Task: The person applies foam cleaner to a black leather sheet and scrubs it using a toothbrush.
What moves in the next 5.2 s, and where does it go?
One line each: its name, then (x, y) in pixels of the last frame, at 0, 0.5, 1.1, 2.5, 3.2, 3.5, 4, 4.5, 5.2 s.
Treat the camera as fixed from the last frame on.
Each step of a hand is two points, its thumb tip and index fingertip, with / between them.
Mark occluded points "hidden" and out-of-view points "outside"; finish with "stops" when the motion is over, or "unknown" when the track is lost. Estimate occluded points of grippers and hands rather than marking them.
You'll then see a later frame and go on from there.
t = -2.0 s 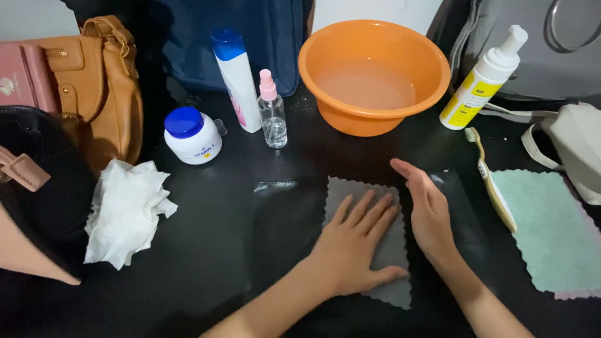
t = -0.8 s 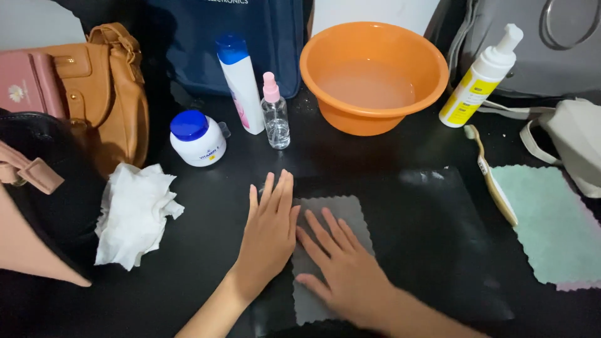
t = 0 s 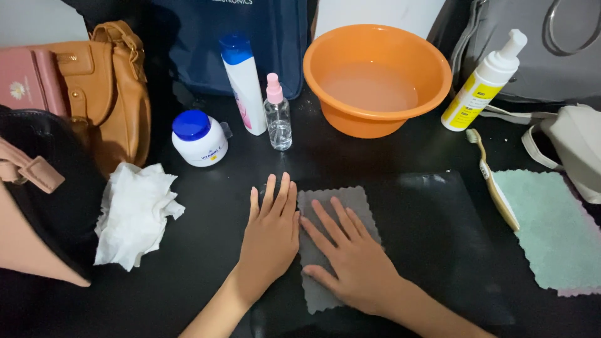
gray scalloped cloth with pink underside: (340, 249) (434, 216) (445, 275) (344, 262) (295, 227) (298, 250) (299, 257) (317, 261) (335, 279)
left hand: (297, 213)/(296, 182) (301, 214)/(295, 183) (302, 213)/(297, 182) (332, 239)/(330, 197) (320, 246)/(320, 196) (327, 270)/(324, 215) (328, 280)/(322, 221) (344, 292)/(342, 228) (274, 217)/(265, 179)
right hand: (303, 269)/(300, 217) (397, 219)/(419, 184) (426, 285)/(433, 225) (399, 268)/(418, 239) (364, 276)/(379, 233) (361, 273)/(377, 232) (365, 277)/(379, 234) (367, 277)/(380, 234) (373, 277)/(372, 226)

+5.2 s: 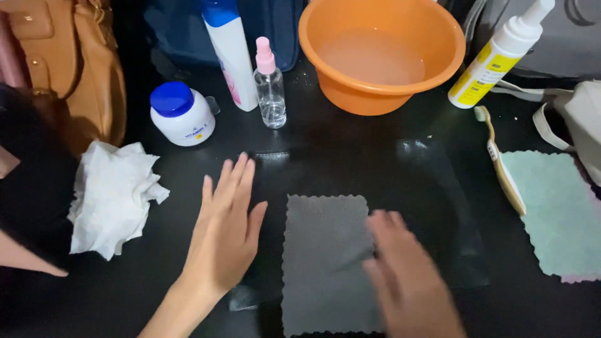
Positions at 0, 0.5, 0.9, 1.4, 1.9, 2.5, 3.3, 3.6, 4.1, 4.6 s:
gray scalloped cloth with pink underside: (331, 266) (303, 222) (419, 180) (382, 236) (336, 211) (322, 206) (244, 254) (288, 255) (297, 207) (252, 253)
left hand: (266, 202)/(256, 160) (260, 211)/(253, 171) (268, 214)/(255, 174) (263, 213)/(250, 174) (263, 214)/(251, 174) (365, 208)/(348, 166) (296, 268)/(282, 205) (341, 268)/(334, 213) (343, 216)/(336, 169) (304, 266)/(288, 207)
right hand: (370, 264)/(371, 211) (272, 236)/(268, 187) (387, 184)/(405, 145) (360, 255)/(355, 202) (308, 215)/(310, 166) (391, 175)/(388, 151) stops

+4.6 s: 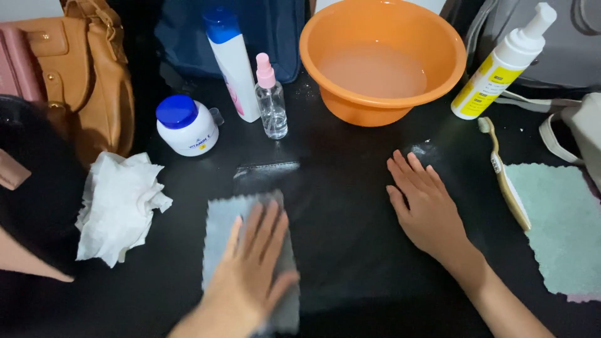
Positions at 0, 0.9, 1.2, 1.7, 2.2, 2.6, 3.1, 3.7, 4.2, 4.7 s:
gray scalloped cloth with pink underside: (251, 263) (305, 244) (294, 247) (428, 184) (362, 256) (513, 183) (294, 268) outside outside outside
left hand: (302, 276)/(287, 217) (260, 178)/(245, 142) (265, 199)/(253, 164) (265, 199)/(256, 170) (265, 203)/(255, 171) (327, 268)/(330, 219) (273, 208)/(282, 184) (309, 254)/(319, 218) (322, 259)/(329, 213) (324, 260)/(330, 214)
right hand: (390, 190)/(388, 161) (385, 188)/(384, 162) (273, 247)/(270, 206) (409, 180)/(431, 152) (363, 285)/(335, 248) (524, 173)/(519, 171) (272, 326)/(250, 274) outside unknown

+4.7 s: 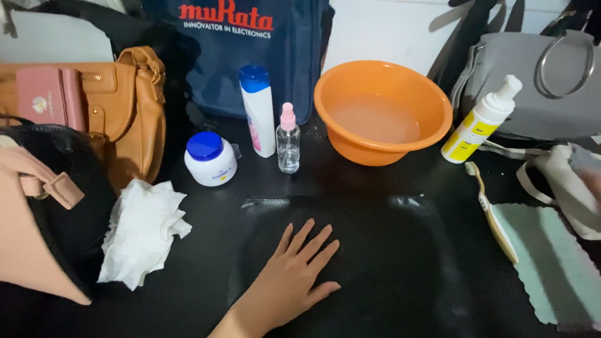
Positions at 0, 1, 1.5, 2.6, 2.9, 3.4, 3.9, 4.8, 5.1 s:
white and yellow foam cleaner bottle: (480, 122) (463, 155) (416, 201) (417, 207) (411, 210) (403, 213) (423, 237) (441, 267) (438, 272)
left hand: (336, 287)/(340, 243) (341, 289)/(337, 243) (337, 250)/(333, 243) (332, 247)/(332, 242) (330, 246)/(331, 243) (328, 243)/(329, 242) (304, 219)/(304, 222) (308, 224)/(308, 226) (308, 225)/(307, 226)
right hand: (547, 152)/outside (441, 166)/(454, 156) (403, 222)/(413, 196) (406, 233)/(411, 207) (395, 235)/(410, 205) (396, 234)/(407, 196) (405, 241)/(411, 180) (416, 276)/(376, 214) (406, 280)/(379, 233)

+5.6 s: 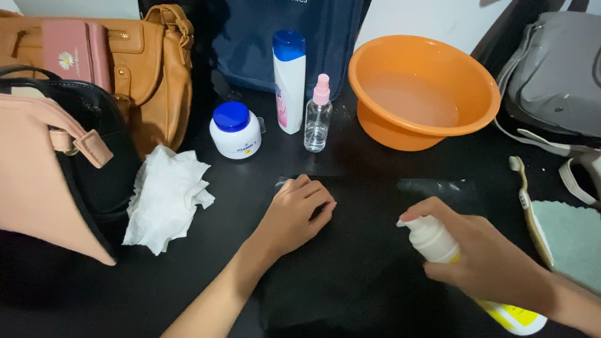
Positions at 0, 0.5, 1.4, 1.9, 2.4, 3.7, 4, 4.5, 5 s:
white and yellow foam cleaner bottle: (470, 272) (468, 269) (480, 270) (482, 269) (497, 288) (482, 284) (491, 269) (472, 267) (449, 246)
right hand: (425, 272)/(405, 223) (427, 260)/(416, 207) (440, 261)/(418, 209) (443, 262)/(414, 197) (461, 291)/(421, 199) (443, 275)/(542, 192) (494, 244)/(526, 215) (439, 239)/(490, 199) (410, 238)/(438, 154)

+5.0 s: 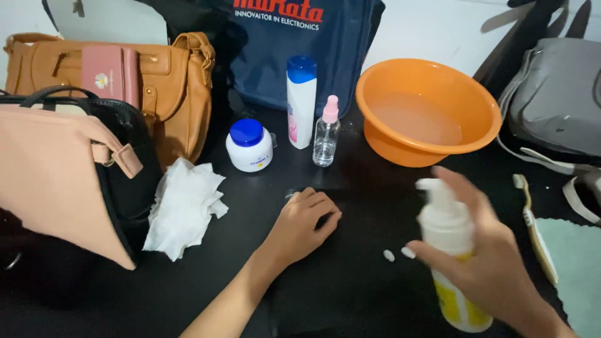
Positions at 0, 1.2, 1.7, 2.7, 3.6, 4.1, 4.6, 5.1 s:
white and yellow foam cleaner bottle: (453, 258) (413, 259) (428, 270) (528, 313) (524, 142) stops
tan and white toothbrush: (533, 227) (533, 227) (533, 227) (533, 227) (533, 227) (534, 228) (468, 308) (404, 309)
left hand: (338, 215)/(338, 218) (305, 179)/(321, 187) (306, 180)/(321, 190) (321, 192)/(326, 197) (321, 196)/(327, 199) (318, 195)/(324, 198) stops
right hand: (415, 250)/(441, 170) (370, 249)/(362, 187) (388, 260)/(374, 200) (490, 310)/(456, 251) (519, 133)/(596, 82) (529, 230)/(534, 219) (496, 333)/(478, 308) (434, 304)/(436, 301)

